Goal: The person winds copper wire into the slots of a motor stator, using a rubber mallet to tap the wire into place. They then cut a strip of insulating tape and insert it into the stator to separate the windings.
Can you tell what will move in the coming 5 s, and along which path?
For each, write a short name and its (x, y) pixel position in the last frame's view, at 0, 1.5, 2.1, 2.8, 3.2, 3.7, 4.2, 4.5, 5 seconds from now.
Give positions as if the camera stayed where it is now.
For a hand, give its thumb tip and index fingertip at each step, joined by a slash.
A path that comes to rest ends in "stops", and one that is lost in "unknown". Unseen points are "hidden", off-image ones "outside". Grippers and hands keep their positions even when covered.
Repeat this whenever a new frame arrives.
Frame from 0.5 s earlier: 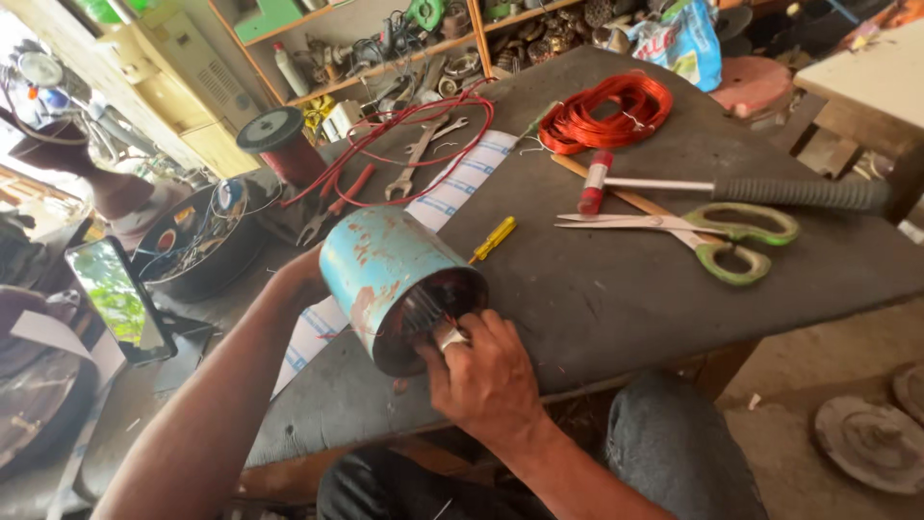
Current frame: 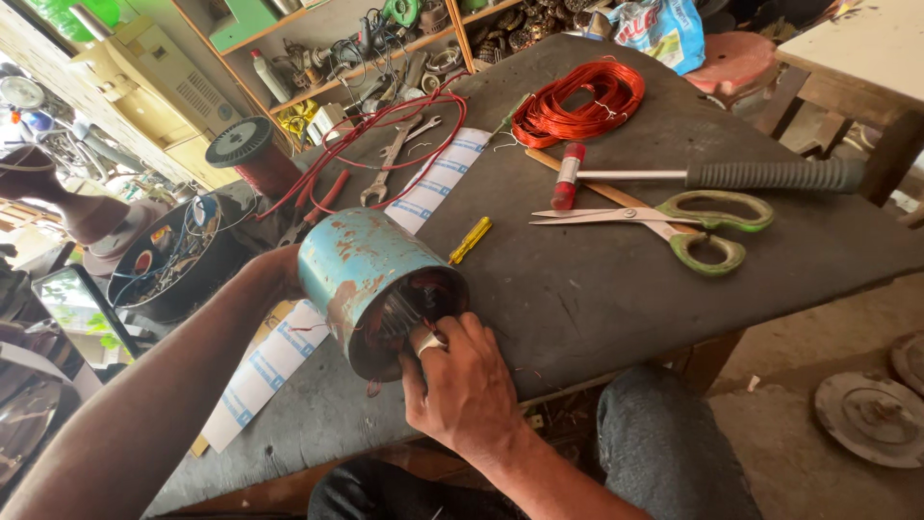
blue cylindrical motor stator: (380, 290) (377, 289) (377, 281) (380, 280) (377, 284) (365, 277) (368, 274) stops
left hand: (359, 276)/(378, 269) (355, 259)/(374, 248) (363, 241)/(381, 248) (357, 252)/(371, 258) (350, 256)/(365, 253) (310, 173)/(334, 189) (335, 179)/(345, 187) (338, 181)/(351, 181) (346, 176)/(361, 202)
right hand: (407, 363)/(417, 346) (420, 341)/(425, 338) (427, 355)/(403, 334) (420, 357)/(409, 332) (423, 353)/(411, 330) (382, 337)/(383, 297) (390, 317)/(403, 295) (384, 318)/(393, 300) (399, 318)/(405, 302)

